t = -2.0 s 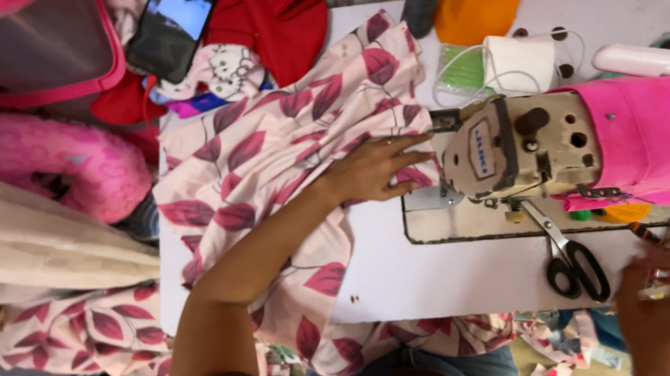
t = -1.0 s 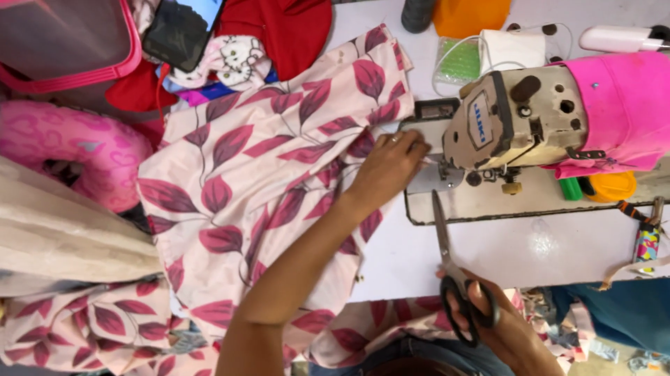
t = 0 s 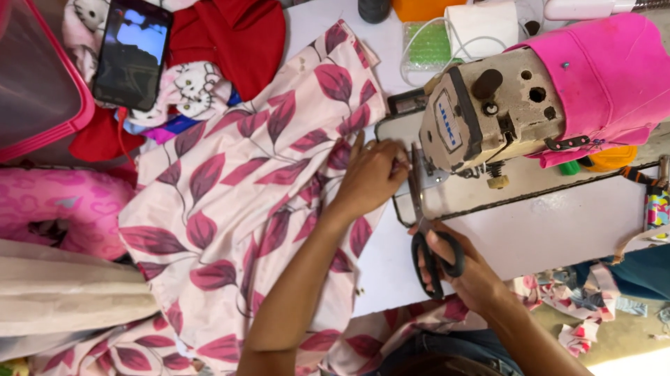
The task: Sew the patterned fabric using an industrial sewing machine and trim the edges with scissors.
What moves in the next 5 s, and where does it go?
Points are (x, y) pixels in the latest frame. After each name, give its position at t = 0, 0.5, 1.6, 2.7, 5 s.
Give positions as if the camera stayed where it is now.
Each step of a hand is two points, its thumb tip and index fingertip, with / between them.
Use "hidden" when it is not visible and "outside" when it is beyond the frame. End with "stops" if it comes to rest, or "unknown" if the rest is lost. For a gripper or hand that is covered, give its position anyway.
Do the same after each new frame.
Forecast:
pink leaf-patterned fabric: (262, 204) (266, 206) (280, 188) (287, 200) (69, 335)
black-handled scissors: (424, 225) (425, 225) (426, 232) (467, 131) (467, 131)
left hand: (402, 166)/(403, 169) (403, 168)/(405, 171) (412, 195)/(414, 197) (458, 336)/(452, 330) unknown
right hand: (429, 235)/(410, 238) (421, 237)/(412, 239) (432, 269)/(412, 247) (401, 185)/(408, 149) (276, 162)/(278, 160)

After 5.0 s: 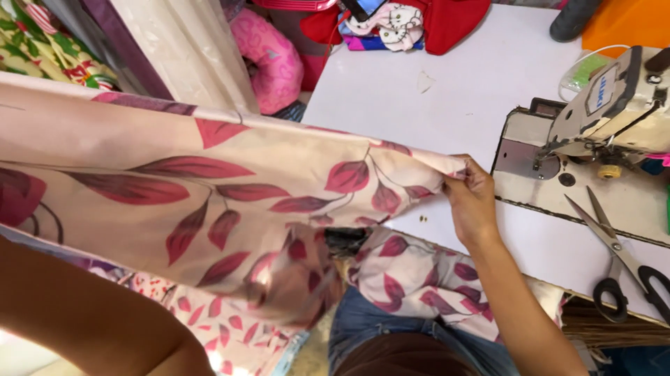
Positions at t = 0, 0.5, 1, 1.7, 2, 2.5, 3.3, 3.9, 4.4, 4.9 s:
pink leaf-patterned fabric: (225, 193) (257, 151) (415, 208) (386, 169) (405, 164) (411, 176) (419, 173) (414, 178) (410, 186) (415, 176)
right hand: (440, 167)/(443, 166) (524, 136)/(511, 146) (608, 173)/(612, 174) (507, 157)/(517, 158) (497, 170)/(524, 153) (504, 169)/(528, 154) (512, 170)/(517, 169) (505, 164)/(512, 159) (510, 170)/(506, 155) (524, 162)/(507, 163)

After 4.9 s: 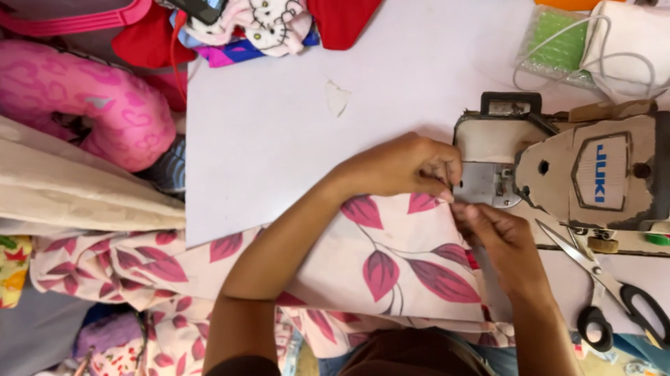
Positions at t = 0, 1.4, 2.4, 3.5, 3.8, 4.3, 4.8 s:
pink leaf-patterned fabric: (345, 261) (341, 276) (347, 271) (342, 267) (342, 268) (350, 272) (354, 278)
left hand: (449, 199)/(455, 189) (433, 224)/(464, 199) (462, 183)/(451, 181) (441, 199)/(453, 202) (441, 203)/(448, 204) (500, 163)/(479, 165) (450, 216)/(454, 217)
right hand: (468, 210)/(449, 205) (449, 222)/(444, 227) (450, 223)/(445, 228) (452, 219)/(447, 219) (450, 223)/(448, 223) (459, 230)/(457, 228) (460, 232)/(457, 229)

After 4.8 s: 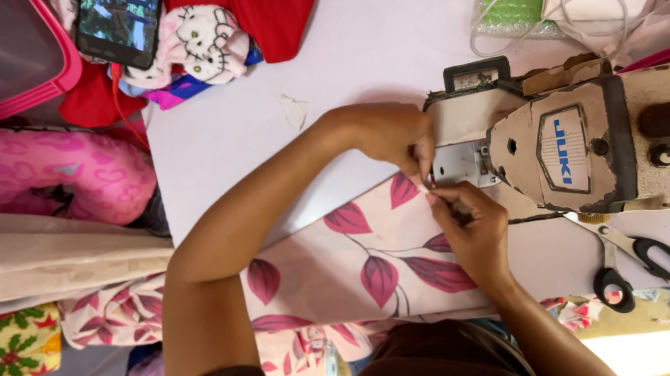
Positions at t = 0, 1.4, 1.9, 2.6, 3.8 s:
pink leaf-patterned fabric: (335, 266) (362, 264) (365, 257) (360, 285) (398, 269)
left hand: (419, 183)/(423, 183) (442, 183)/(443, 180) (447, 172)/(439, 179) (423, 204)/(428, 182) (490, 190)/(492, 181)
right hand: (431, 197)/(427, 195) (451, 210)/(449, 202) (449, 215)/(444, 192) (445, 215)/(435, 199) (496, 213)/(492, 218)

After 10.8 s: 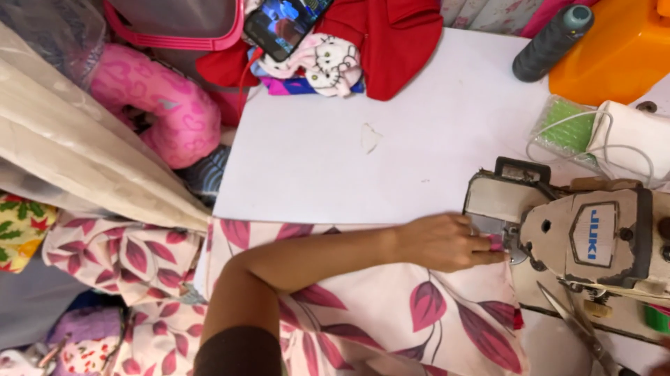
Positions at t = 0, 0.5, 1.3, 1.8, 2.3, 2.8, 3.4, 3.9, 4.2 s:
pink leaf-patterned fabric: (366, 298) (387, 303) (375, 267) (368, 254) (374, 255) (375, 243) (381, 237) (375, 237) (371, 234)
left hand: (485, 257)/(507, 257) (407, 268)/(417, 233) (365, 244)/(365, 219) (509, 323)/(495, 327) (514, 328)/(506, 328) (513, 234)/(518, 229) (524, 242)/(525, 243) (520, 253)/(524, 252) (519, 246)/(523, 246)
right hand: (645, 340)/(647, 317) (512, 297)/(525, 282) (501, 342)/(511, 330) (511, 353)/(505, 328) (515, 271)/(516, 283) (519, 266)/(523, 274) (519, 271)/(527, 263) (521, 273)/(524, 261) (520, 273)/(518, 260)

